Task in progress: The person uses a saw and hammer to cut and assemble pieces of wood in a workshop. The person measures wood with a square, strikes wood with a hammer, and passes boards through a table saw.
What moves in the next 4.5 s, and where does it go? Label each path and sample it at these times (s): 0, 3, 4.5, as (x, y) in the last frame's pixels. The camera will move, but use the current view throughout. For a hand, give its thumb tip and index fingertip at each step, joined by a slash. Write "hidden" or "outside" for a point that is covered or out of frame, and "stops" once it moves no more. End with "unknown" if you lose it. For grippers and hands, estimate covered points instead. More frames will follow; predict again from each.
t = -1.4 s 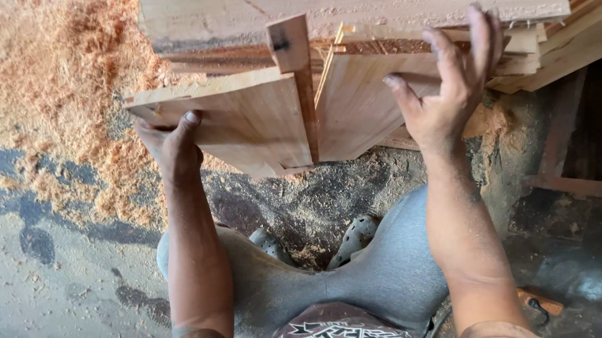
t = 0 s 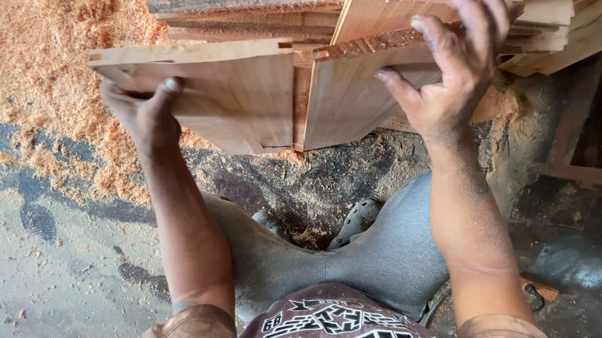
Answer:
pale grooved wooden panel with a corner patch: (221, 99) (287, 102) (294, 99)
pale grooved wooden panel: (372, 89) hidden (372, 109)
left hand: (172, 80)/(123, 68) (275, 91)/(198, 72) (281, 92)/(209, 78)

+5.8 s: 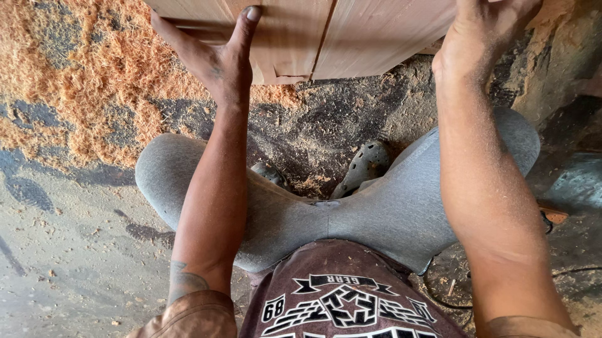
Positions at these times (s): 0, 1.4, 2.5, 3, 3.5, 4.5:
pale grooved wooden panel with a corner patch: (277, 36) (270, 29) (242, 26) (242, 26) hidden hidden
left hand: (258, 20)/(151, 7) (255, 18)/(149, 11) outside unknown

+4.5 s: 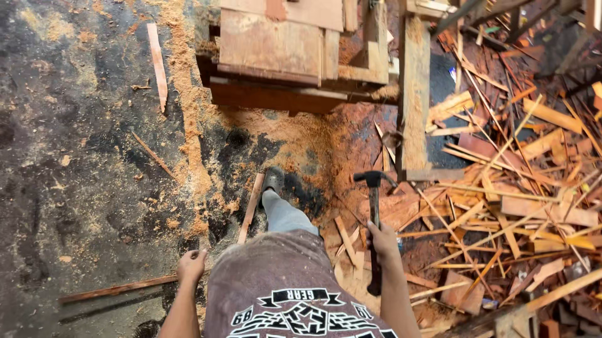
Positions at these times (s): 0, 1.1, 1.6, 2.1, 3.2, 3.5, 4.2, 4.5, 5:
black claw hammer: (374, 221) outside outside hidden outside outside (334, 12) (330, 10) outside
left hand: (209, 242)/(200, 245) (300, 3)/outside (301, 3)/outside outside (281, 13)/(272, 4) (248, 34)/(238, 28) (293, 2)/(291, 5) (291, 9)/(293, 13) (292, 13)/(295, 17)
right hand: (369, 221)/(369, 226) outside outside unknown

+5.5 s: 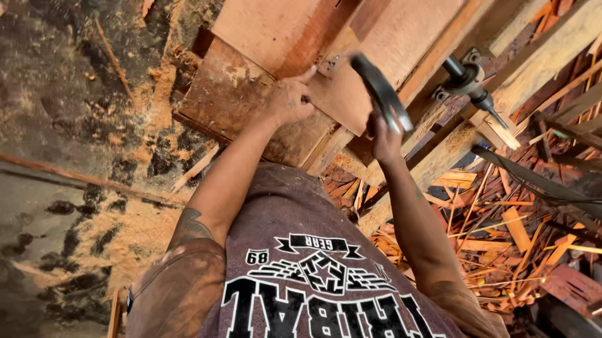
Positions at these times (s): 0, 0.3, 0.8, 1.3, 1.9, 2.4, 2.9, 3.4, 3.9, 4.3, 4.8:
black claw hammer: (381, 101) (360, 94) (375, 104) (358, 101) (336, 88) (367, 125) outside (445, 54) (276, 275) (241, 326) outside
left hand: (305, 109)/(301, 112) (300, 106)/(295, 112) (275, 102)/(275, 104) (191, 93)/(191, 89) (173, 84)/(173, 80) (240, 88)/(243, 85) (335, 112)/(346, 81) (335, 114)/(347, 82) outside outside (257, 284)/(272, 270)
right hand: (372, 114)/(367, 115) (369, 112)/(367, 123) (366, 121)/(364, 124) (359, 117)/(362, 128) (338, 99)/(350, 119) (373, 128)/(366, 148) outside (438, 57)/(431, 78) (251, 260)/(246, 267) (176, 277)/(169, 282) (185, 333)/(178, 329)

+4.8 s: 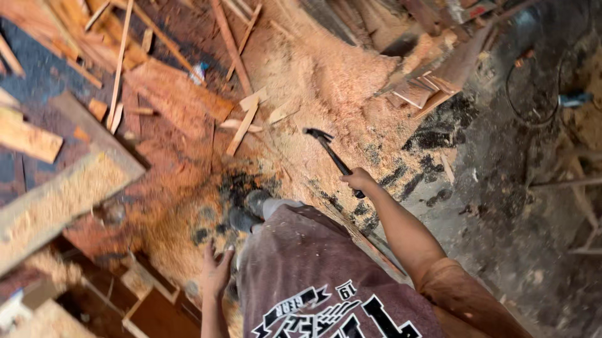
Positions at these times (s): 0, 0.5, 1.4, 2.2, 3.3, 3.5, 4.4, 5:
black claw hammer: (338, 161) outside outside hidden hidden hidden hidden hidden
short pale wood offcut with a jagged end: (253, 100) (253, 100) (253, 100) (253, 100) (253, 100) (253, 100) (213, 83) (151, 80)
long narrow reddish wood strip: (231, 45) (231, 45) (231, 45) (231, 45) (227, 48) (222, 53) (208, 29) (208, 29)
left hand: (230, 253)/(212, 242) (221, 195)/(206, 204) (234, 144)/(243, 150) (202, 108)/(197, 115) (236, 73)/(235, 76) (229, 75)/(227, 76) (209, 90)/(208, 92) (160, 86)/(165, 85)
right hand: (341, 180)/(346, 182) (401, 11)/(405, 7) (298, 36)/(301, 25) (244, 52)/(239, 46) (258, 42)/(257, 36) (259, 41)/(258, 35) (255, 58)/(258, 54) (144, 72)/(149, 76)

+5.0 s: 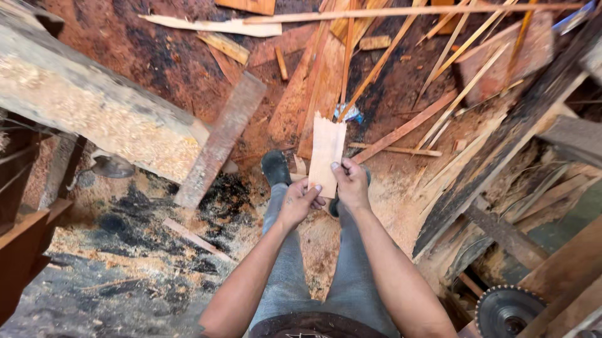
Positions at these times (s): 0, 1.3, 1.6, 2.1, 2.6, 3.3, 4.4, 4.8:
left hand: (320, 186)/(323, 188) outside outside outside outside (563, 84)/(514, 71) outside outside
right hand: (334, 164)/(330, 165) outside/(409, 0) outside outside outside outside outside outside

